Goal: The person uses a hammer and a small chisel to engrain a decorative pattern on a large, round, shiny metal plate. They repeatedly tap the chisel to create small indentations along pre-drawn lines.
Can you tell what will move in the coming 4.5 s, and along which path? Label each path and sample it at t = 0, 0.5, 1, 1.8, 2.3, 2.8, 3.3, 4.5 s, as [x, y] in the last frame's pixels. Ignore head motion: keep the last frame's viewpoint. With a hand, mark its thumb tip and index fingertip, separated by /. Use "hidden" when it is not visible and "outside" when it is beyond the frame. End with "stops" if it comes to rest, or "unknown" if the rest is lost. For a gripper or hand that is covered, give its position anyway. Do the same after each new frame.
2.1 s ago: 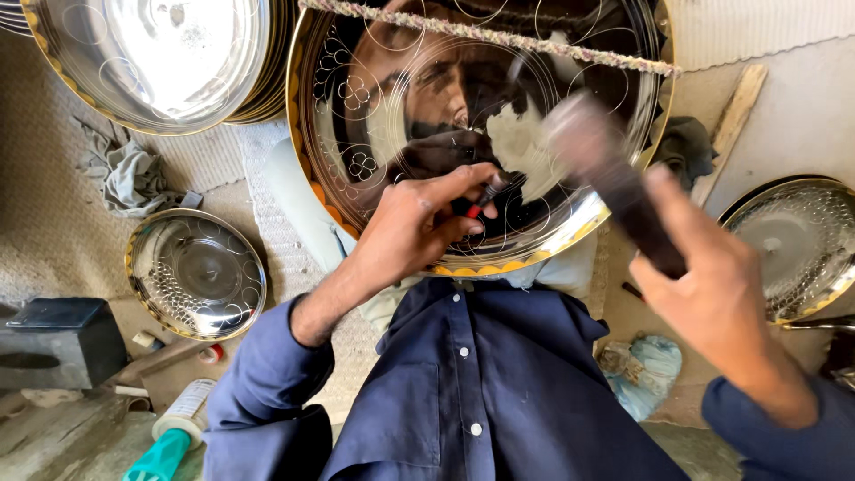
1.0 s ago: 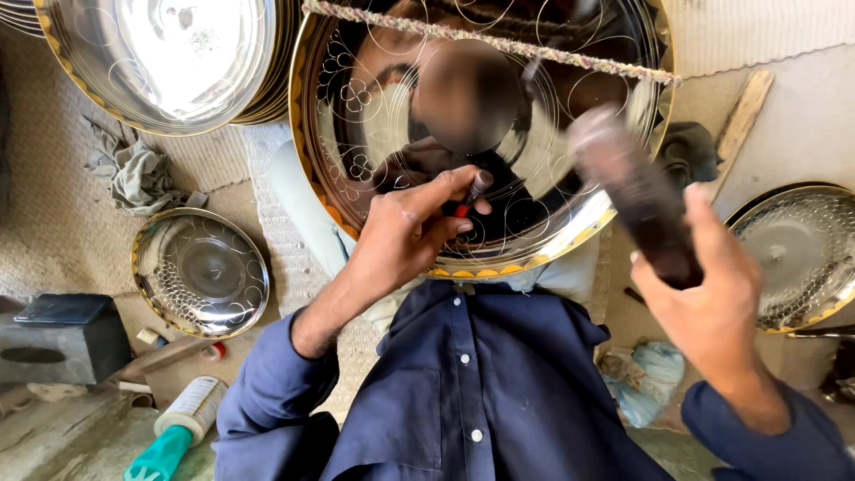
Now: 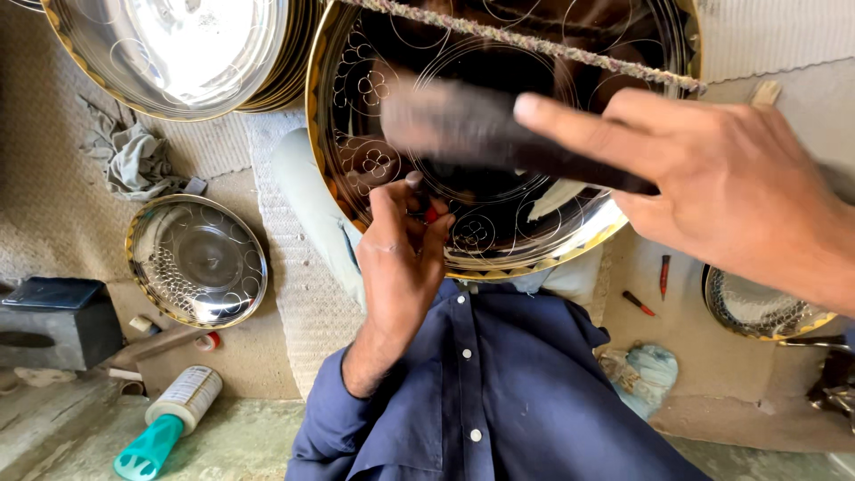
dark wooden mallet: [521, 138] [590, 195] [643, 240] [594, 209] [574, 184] [698, 134] [557, 153] [581, 150]
small chisel with red band: [426, 203] [480, 205] [512, 234] [478, 208] [466, 201] [484, 201] [447, 200] [466, 198]
left hand: [445, 216]/[413, 185] [480, 231]/[485, 183] [490, 252]/[542, 214] [473, 229]/[492, 177] [473, 225]/[465, 183] [475, 228]/[491, 176] [458, 220]/[441, 172] [477, 224]/[462, 181]
right hand: [648, 180]/[540, 126] [654, 245]/[622, 155] [623, 302]/[673, 230] [645, 255]/[627, 183] [636, 232]/[602, 150] [657, 232]/[717, 124] [648, 199]/[572, 125] [663, 215]/[596, 134]

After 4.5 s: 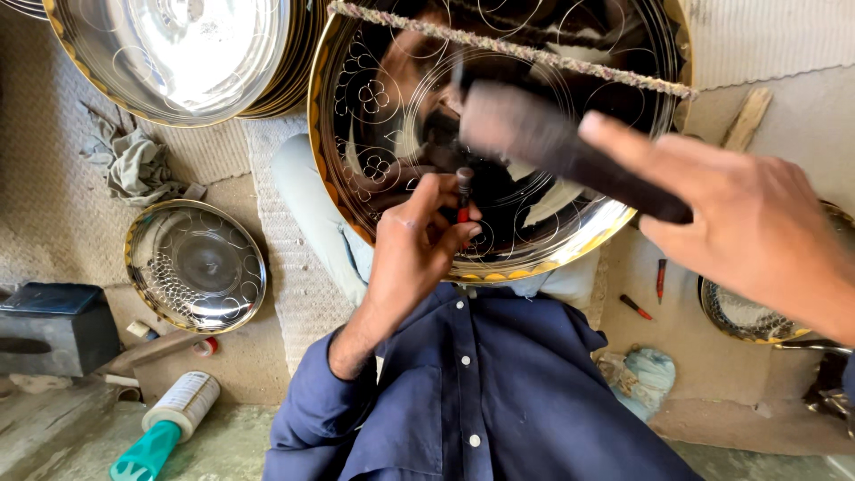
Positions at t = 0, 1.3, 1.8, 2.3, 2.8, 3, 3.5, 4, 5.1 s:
dark wooden mallet: [577, 154] [614, 175] [506, 154] [505, 129] [499, 134] [545, 146] [644, 207] [761, 281] [671, 334]
small chisel with red band: [464, 200] [453, 210] [419, 220] [417, 222] [429, 219] [450, 211] [520, 221] [540, 224] [532, 287]
left hand: [475, 226]/[460, 184] [464, 232]/[445, 180] [439, 228]/[405, 194] [444, 231]/[397, 210] [452, 230]/[414, 204] [465, 230]/[440, 181] [506, 245]/[543, 191] [527, 247]/[565, 206] [508, 292]/[575, 289]
right hand: [658, 218]/[591, 138] [618, 262]/[649, 154] [613, 198]/[513, 134] [608, 153]/[497, 95] [602, 192]/[509, 102] [632, 193]/[561, 108] [659, 291]/[658, 199] [639, 361]/[704, 303] [619, 340]/[685, 333]

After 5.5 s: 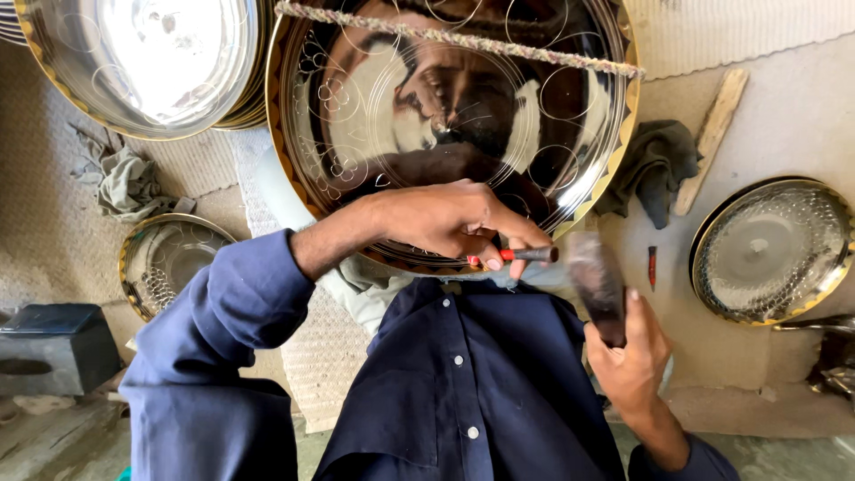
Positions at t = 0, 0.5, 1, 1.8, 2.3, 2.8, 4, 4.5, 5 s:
dark wooden mallet: [600, 289] [602, 286] [603, 268] [578, 155] [627, 172] [709, 77] [600, 282] [708, 282] [623, 267]
small chisel with red band: [517, 255] [516, 258] [524, 231] [463, 190] [504, 202] [472, 191] [517, 263] [528, 243] [525, 238]
left hand: [485, 263]/[549, 263] [486, 257]/[557, 252] [508, 237]/[556, 212] [475, 213]/[459, 165] [497, 229]/[519, 174] [484, 211]/[470, 159] [494, 269]/[558, 263] [504, 247]/[565, 229] [500, 246]/[556, 223]
right hand: [599, 320]/[636, 295] [620, 319]/[679, 304] [601, 313]/[641, 266] [646, 210]/[610, 118] [654, 247]/[649, 156] [669, 180]/[728, 59] [619, 302]/[655, 287] [641, 299]/[739, 279] [632, 296]/[657, 260]

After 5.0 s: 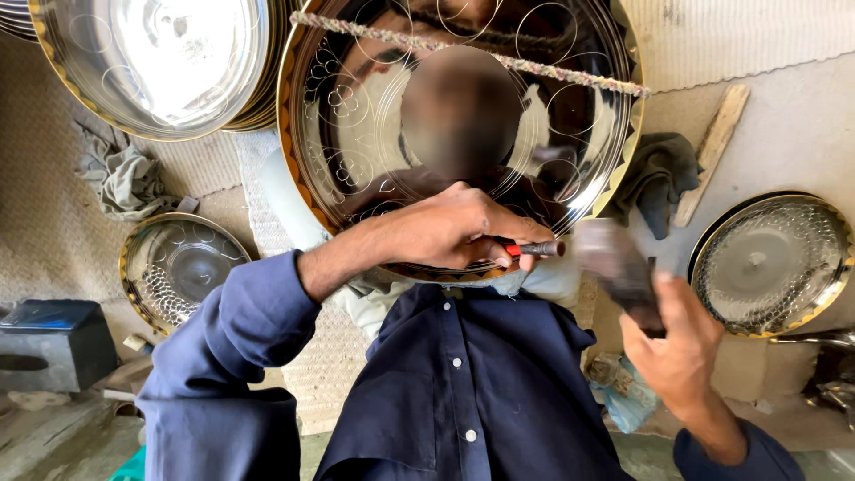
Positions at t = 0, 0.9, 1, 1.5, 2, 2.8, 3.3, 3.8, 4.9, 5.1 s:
dark wooden mallet: [623, 277] [595, 103] [564, 161] [572, 141] [570, 130] [586, 168] [656, 202] [613, 267] [659, 231] [626, 203]
small chisel with red band: [526, 249] [453, 202] [453, 201] [472, 197] [452, 198] [477, 199] [524, 215] [528, 244] [520, 219] [520, 213]
left hand: [502, 256]/[558, 235] [467, 217]/[445, 175] [468, 217]/[446, 176] [480, 222]/[471, 174] [470, 210]/[442, 175] [488, 215]/[479, 174] [512, 237]/[539, 192] [512, 252]/[563, 229] [499, 233]/[546, 200] [484, 226]/[535, 189]
right hand: [632, 306]/[657, 271] [631, 191]/[594, 89] [649, 198]/[572, 119] [650, 204]/[584, 111] [659, 174]/[586, 99] [666, 205]/[608, 126] [651, 264]/[675, 186] [622, 305]/[661, 262] [635, 270]/[681, 219] [650, 253]/[673, 193]

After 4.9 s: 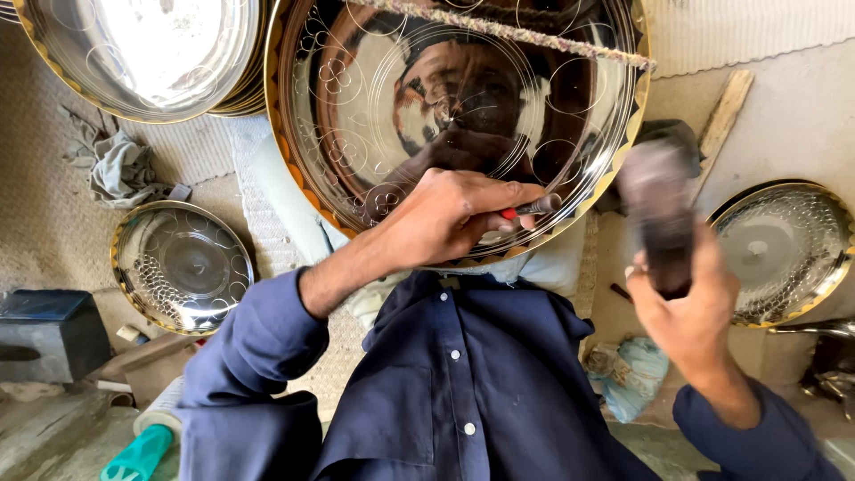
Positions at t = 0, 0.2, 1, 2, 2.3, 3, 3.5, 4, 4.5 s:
dark wooden mallet: [663, 222] [630, 194] [677, 140] [770, 144] [781, 150] [610, 106] [595, 167] [639, 169] [625, 166]
small chisel with red band: [522, 210] [522, 204] [362, 200] [436, 154] [437, 154] [464, 159] [489, 171] [495, 181] [478, 158]
left hand: [500, 224]/[549, 190] [484, 217]/[537, 178] [378, 171]/[370, 160] [451, 169]/[421, 124] [452, 169]/[423, 125] [466, 182]/[462, 130] [478, 191]/[496, 138] [482, 199]/[511, 150] [473, 182]/[488, 124]
right hand: [637, 262]/[686, 210] [653, 244]/[678, 182] [587, 196]/[657, 152] [669, 207]/[729, 163] [672, 205]/[694, 205] [650, 187]/[619, 97] [640, 221]/[660, 150] [635, 216]/[662, 170] [640, 213]/[665, 147]

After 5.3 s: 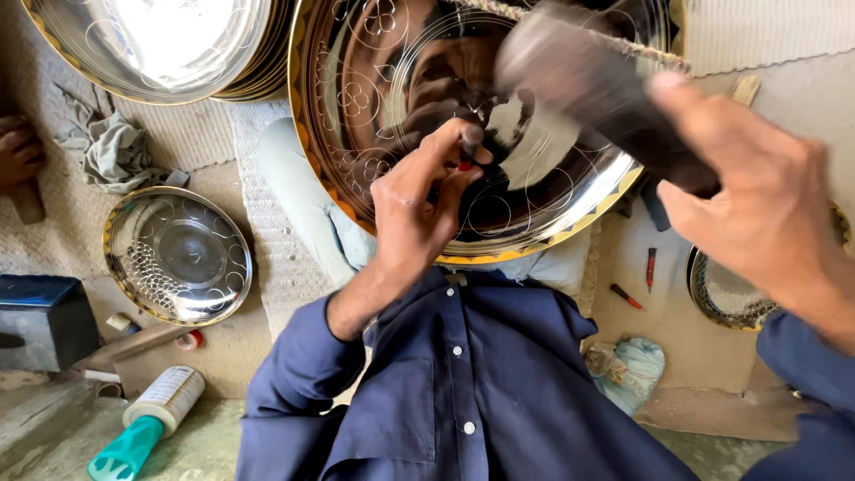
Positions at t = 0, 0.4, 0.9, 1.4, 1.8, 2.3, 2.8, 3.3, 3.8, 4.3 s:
dark wooden mallet: [615, 100] [595, 75] [572, 120] [709, 94] [706, 193] [714, 215] [762, 271] [665, 189] [577, 150] [651, 71]
small chisel with red band: [468, 152] [450, 159] [452, 165] [407, 187] [441, 166] [508, 189] [521, 204] [519, 200] [448, 182] [433, 184]
left hand: [469, 170]/[467, 126] [461, 175]/[446, 130] [461, 179]/[439, 136] [425, 183]/[413, 174] [454, 182]/[442, 140] [495, 210]/[526, 158] [502, 219]/[550, 179] [490, 216]/[533, 171] [457, 199]/[442, 151] [454, 198]/[425, 164]
right hand: [672, 178]/[632, 98] [666, 159]/[612, 53] [674, 169]/[595, 90] [639, 158]/[729, 103] [605, 220]/[675, 186] [622, 263]/[668, 236] [665, 267]/[776, 237] [636, 260]/[672, 196] [664, 195]/[609, 115] [672, 148]/[666, 12]

